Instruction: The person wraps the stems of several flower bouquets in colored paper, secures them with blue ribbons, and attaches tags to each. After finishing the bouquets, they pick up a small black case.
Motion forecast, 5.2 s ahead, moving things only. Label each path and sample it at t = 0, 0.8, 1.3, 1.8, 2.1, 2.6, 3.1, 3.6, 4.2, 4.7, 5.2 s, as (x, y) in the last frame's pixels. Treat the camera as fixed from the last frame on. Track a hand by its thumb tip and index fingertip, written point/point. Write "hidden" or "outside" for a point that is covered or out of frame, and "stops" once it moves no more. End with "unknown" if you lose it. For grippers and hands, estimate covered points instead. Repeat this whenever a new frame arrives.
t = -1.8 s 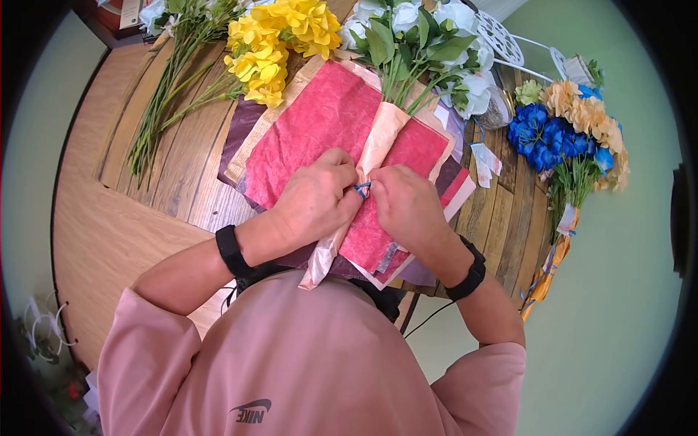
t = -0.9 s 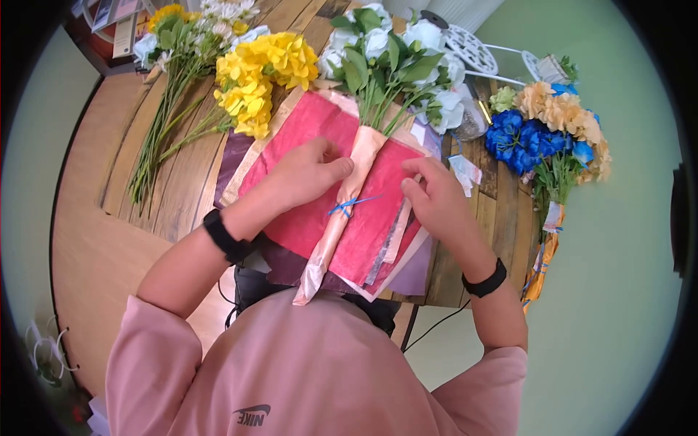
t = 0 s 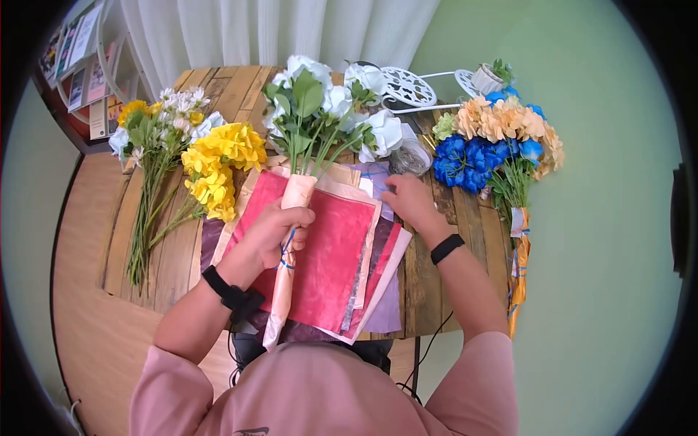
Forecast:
white rose bouquet wrapped in peach paper: (303, 177) (302, 178) (308, 187) (301, 179) (306, 186) (308, 187) (309, 195) stops
blue ribbon piece: (373, 174) (370, 232) (323, 223) (314, 217) (309, 213) (315, 215) (318, 223) (310, 227) (310, 222) (316, 223) (310, 223)
left hand: (313, 212)/(307, 208) (302, 206)/(312, 209) (311, 210)/(322, 222) (312, 215)/(300, 215) (295, 210)/(305, 219) (309, 217)/(324, 225) (300, 219)/(296, 222) (306, 217)/(305, 208) (292, 200)/(291, 181) (299, 197)/(303, 201) (295, 199)/(300, 199)
right hand: (388, 191)/(391, 187) (382, 207)/(382, 212) (332, 223)/(332, 225) (288, 202)/(275, 201) (338, 184)/(331, 182) (318, 223)/(297, 205) (335, 228)/(338, 231) (334, 213)/(327, 207) (314, 214)/(314, 223) (343, 200)/(333, 196) (356, 203)/(347, 200)

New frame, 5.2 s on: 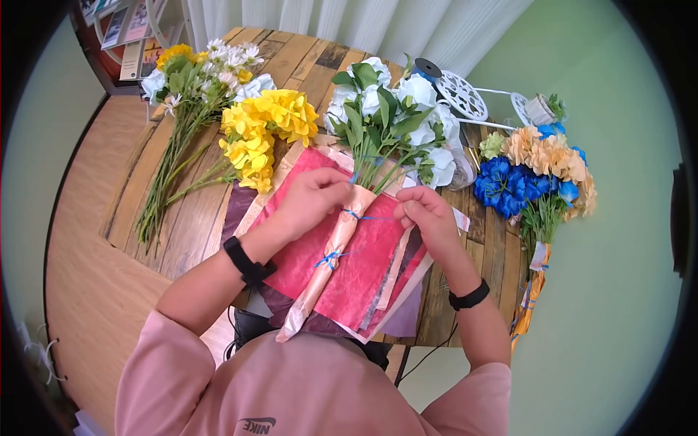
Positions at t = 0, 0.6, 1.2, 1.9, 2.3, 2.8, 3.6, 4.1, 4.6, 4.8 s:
white rose bouquet wrapped in peach paper: (364, 187) (366, 186) (367, 185) (371, 179) (379, 188) (367, 198) (356, 201) (361, 202) stops
blue ribbon piece: (329, 259) (331, 260) (327, 256) (332, 259) (333, 268) (321, 275) (318, 274) (321, 274) stops
blue ribbon piece: (354, 215) (369, 197) (369, 211) (360, 204) (363, 214) (349, 228) (345, 227) (359, 221) (351, 226) (363, 223)
left hand: (345, 186)/(348, 187) (370, 202)/(370, 210) (363, 193)/(364, 185) (354, 179)/(370, 195) (365, 187)/(364, 200) (354, 214)/(351, 208) (340, 183)/(338, 172) (348, 224)/(357, 202) (354, 212)/(359, 212) (359, 229)/(363, 219)
right hand: (406, 204)/(397, 199) (382, 212)/(382, 200) (378, 223)/(377, 230) (349, 209)/(342, 212) (357, 214)/(350, 218) (356, 222)/(357, 224) (352, 222)/(343, 223) (357, 222)/(351, 224) (380, 227)/(374, 208) (373, 231)/(366, 211)

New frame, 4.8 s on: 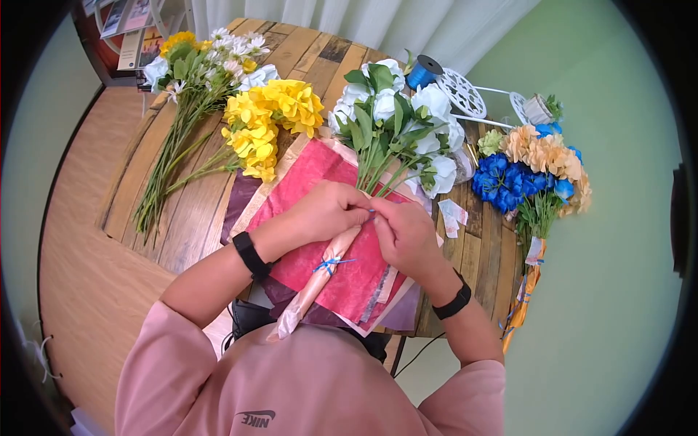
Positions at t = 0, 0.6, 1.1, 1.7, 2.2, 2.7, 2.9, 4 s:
blue ribbon piece: (370, 213) (364, 205) (363, 202) (350, 220) (356, 220) (355, 214) (357, 215) (365, 214)
left hand: (365, 219)/(368, 209) (365, 203)/(365, 213) (364, 203)/(365, 212) (352, 213)/(359, 206) (355, 214)/(356, 209) (339, 213)/(335, 207) (350, 207)/(344, 205) (362, 208)/(363, 207)
right hand: (380, 220)/(374, 201) (372, 214)/(366, 207) (375, 204)/(368, 203) (360, 213)/(354, 209) (367, 193)/(363, 214) (376, 202)/(374, 215) (376, 209)/(375, 223) (369, 204)/(369, 200)

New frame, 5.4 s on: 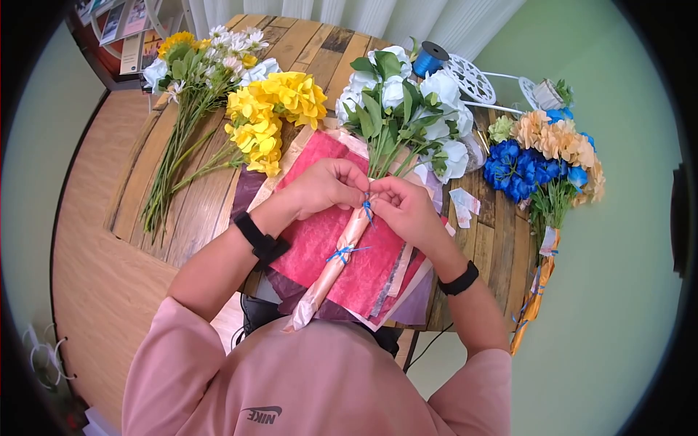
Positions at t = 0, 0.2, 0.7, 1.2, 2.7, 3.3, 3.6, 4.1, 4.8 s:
blue ribbon piece: (342, 252) (342, 252) (342, 252) (342, 252) (345, 245) (352, 242) (347, 241) (340, 239) (335, 238)
blue ribbon piece: (366, 205) (367, 206) (364, 203) (366, 205) (360, 189) (361, 186) (361, 189) (362, 191) (369, 186)
white and pink paper tag: (467, 201) (467, 201) (467, 201) (467, 201) (467, 201) (469, 201) (462, 193) (504, 192) (408, 183)
left hand: (364, 200)/(365, 190) (363, 199)/(362, 191) (364, 192)/(360, 188) (365, 197)/(358, 191) (358, 211)/(362, 198) (358, 209)/(362, 195) (357, 215)/(363, 201) (361, 213)/(363, 201) (366, 192)/(368, 202)
right hand: (373, 202)/(371, 199) (374, 199)/(375, 195) (374, 203)/(375, 205) (372, 195)/(367, 192) (405, 215)/(401, 205) (466, 204)/(469, 199) (465, 200)/(467, 196) (517, 188)/(512, 188) (420, 206)/(414, 197)

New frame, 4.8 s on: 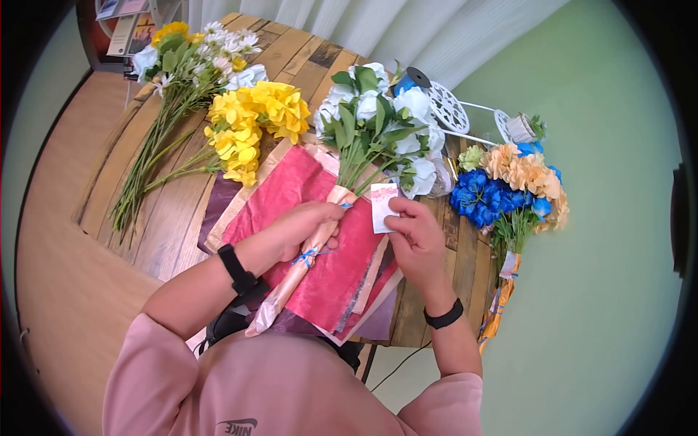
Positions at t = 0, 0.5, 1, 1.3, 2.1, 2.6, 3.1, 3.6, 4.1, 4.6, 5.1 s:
white rose bouquet wrapped in peach paper: (346, 189) (348, 188) (350, 188) (353, 190) (352, 190) (354, 189) (354, 190) (356, 195) stops
white and pink paper tag: (384, 207) (360, 216) (354, 211) (376, 208) (337, 212) stops
left hand: (341, 211)/(341, 221) (339, 228)/(325, 185) (347, 214)/(349, 223) (342, 204)/(332, 179) (338, 194)/(339, 194) (339, 208)/(340, 178) (342, 222)/(349, 194) (342, 222)/(345, 192) stops
right hand: (392, 229)/(389, 220) (368, 211)/(378, 184) (371, 209)/(369, 195) (396, 205)/(391, 201) (350, 208)/(359, 205) (350, 202)/(358, 203) (347, 203)/(356, 204) (445, 240)/(446, 239) (428, 300)/(430, 291) (404, 339)/(417, 320) (388, 348)/(393, 345)

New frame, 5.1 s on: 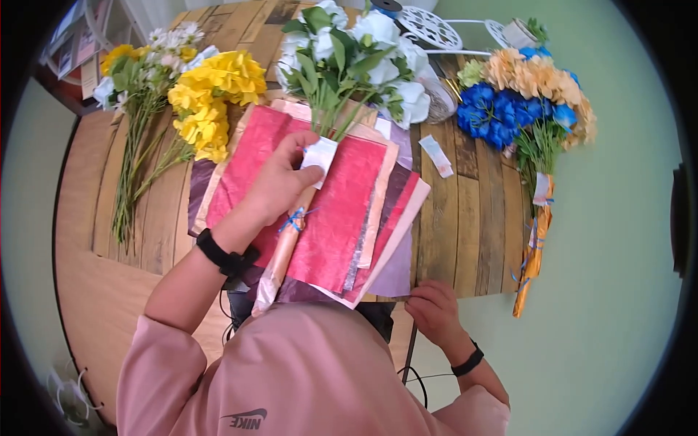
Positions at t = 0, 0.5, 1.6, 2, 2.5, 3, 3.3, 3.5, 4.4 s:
left hand: (321, 171)/(317, 139) (322, 172)/(317, 140) (315, 161)/(313, 144) (315, 159)/(313, 139) (315, 149)/(313, 138) stops
right hand: (409, 305)/(414, 301) (383, 153)/(380, 153) (335, 127)/(331, 121) (332, 128)/(328, 122) (329, 128)/(323, 123) (325, 133)/(318, 129) (329, 131)/(326, 128) (329, 135)/(325, 130) (325, 134)/(325, 143)

